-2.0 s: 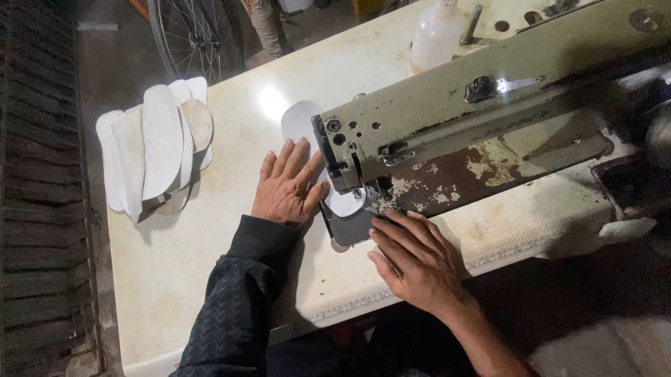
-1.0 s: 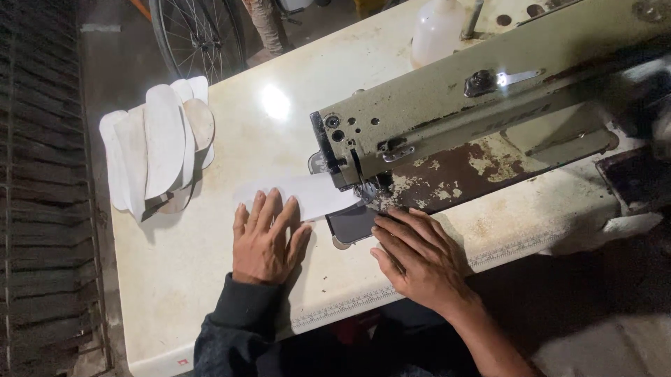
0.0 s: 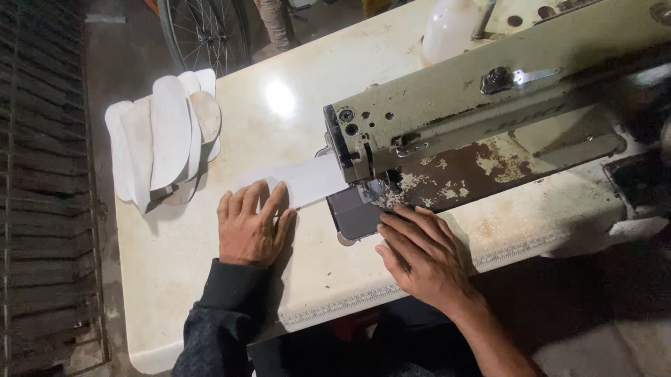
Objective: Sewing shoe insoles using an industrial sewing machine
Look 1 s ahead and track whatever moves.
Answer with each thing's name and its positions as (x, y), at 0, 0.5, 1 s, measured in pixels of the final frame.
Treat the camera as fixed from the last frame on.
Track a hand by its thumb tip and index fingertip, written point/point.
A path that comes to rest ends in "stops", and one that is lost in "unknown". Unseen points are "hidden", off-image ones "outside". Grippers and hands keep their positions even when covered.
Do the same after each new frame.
white shoe insole: (291, 186) (320, 236) (353, 282)
left hand: (291, 211)/(281, 186) (327, 288)/(303, 257) (323, 306)/(322, 268)
right hand: (377, 245)/(379, 228) (361, 297)/(349, 251) (374, 310)/(353, 299)

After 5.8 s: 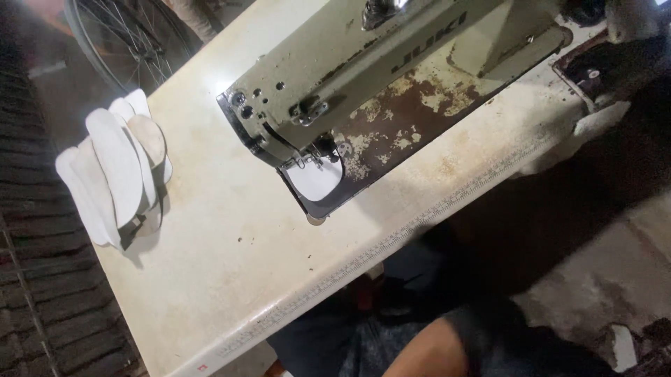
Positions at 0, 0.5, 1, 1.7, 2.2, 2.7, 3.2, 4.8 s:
white shoe insole: (312, 176) (312, 176) (312, 176) (312, 176) (312, 176) (312, 176) (144, 146) (91, 189)
white shoe insole: hidden outside outside (246, 369) (296, 274) (292, 257) (286, 251) (259, 221)
left hand: (169, 317)/(149, 309) outside outside (272, 281)/(271, 271) (323, 262)/(319, 236) (283, 209)/(268, 179) (152, 185)/(150, 163) unknown

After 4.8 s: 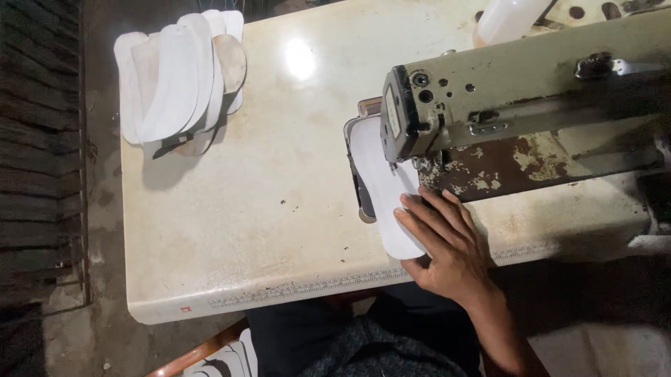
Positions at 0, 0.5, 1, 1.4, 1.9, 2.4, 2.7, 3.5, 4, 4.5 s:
white shoe insole: (386, 188) (392, 180) (379, 166) (372, 154) (401, 110) (401, 110) (401, 110) (365, 72) (336, 71) (210, 23)
white shoe insole: hidden hidden hidden (303, 307) (439, 272) (462, 252) (460, 235) (460, 203) (447, 183) (434, 167)
right hand: (402, 244)/(392, 214) (391, 242)/(399, 204) (390, 235)/(397, 204) (393, 238)/(397, 206) (417, 246)/(399, 226) (435, 240)/(410, 221) (426, 242)/(410, 217) (413, 239)/(407, 212) (421, 244)/(396, 221) (390, 261)/(399, 220)

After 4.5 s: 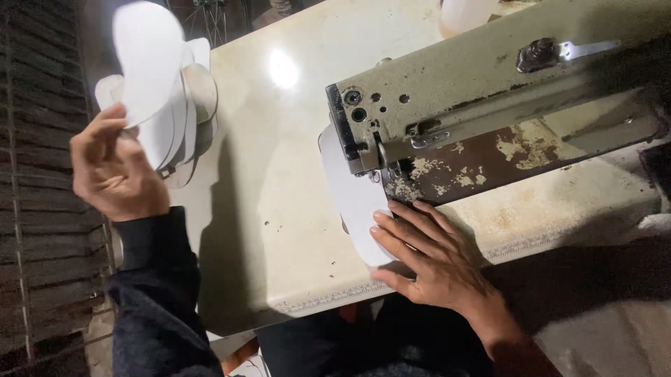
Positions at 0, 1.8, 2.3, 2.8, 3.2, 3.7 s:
white shoe insole: (149, 65) (131, 120) stops
white shoe insole: (358, 197) (276, 156) stops
white shoe insole: hidden hidden hidden (141, 376) (366, 290) (391, 255)
right hand: (370, 276)/(373, 233) (375, 241)/(373, 210) (377, 241)/(374, 212) (378, 244)/(373, 215) (395, 282)/(365, 268) (418, 250)/(392, 240)

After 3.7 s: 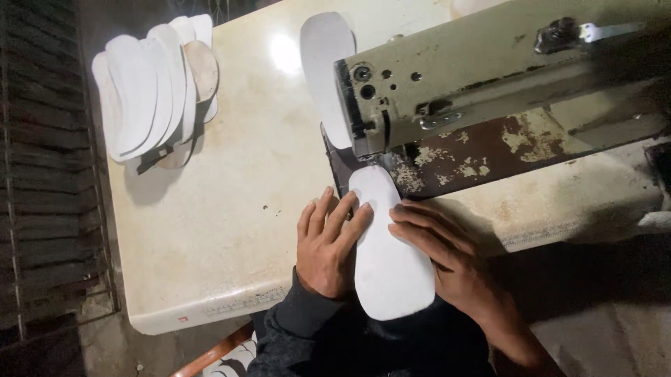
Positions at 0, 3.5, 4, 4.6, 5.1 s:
white shoe insole: (388, 243) (341, 113) (333, 81) stops
white shoe insole: hidden hidden hidden (244, 304) (391, 260)
right hand: (416, 239)/(391, 227) (376, 221)/(372, 197) (377, 221)/(373, 198) (360, 254)/(358, 213) (407, 260)/(387, 234)

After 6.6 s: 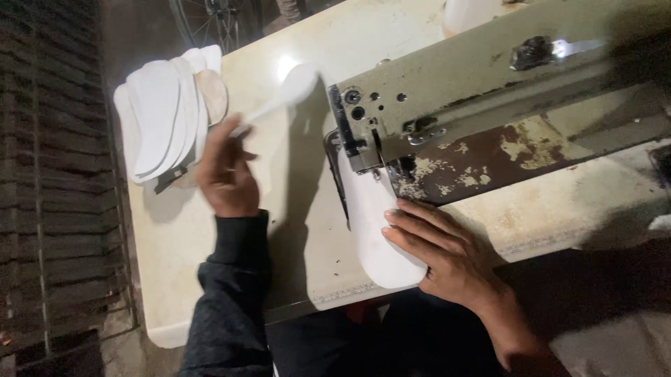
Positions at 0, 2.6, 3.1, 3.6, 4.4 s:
white shoe insole: (275, 98) (159, 115) stops
white shoe insole: (377, 218) (339, 150) (329, 117) stops
white shoe insole: hidden hidden hidden (312, 284) (397, 261)
right hand: (403, 247)/(385, 232) (380, 238)/(377, 210) (381, 240)/(375, 211) (375, 265)/(371, 224) (417, 241)/(397, 218)

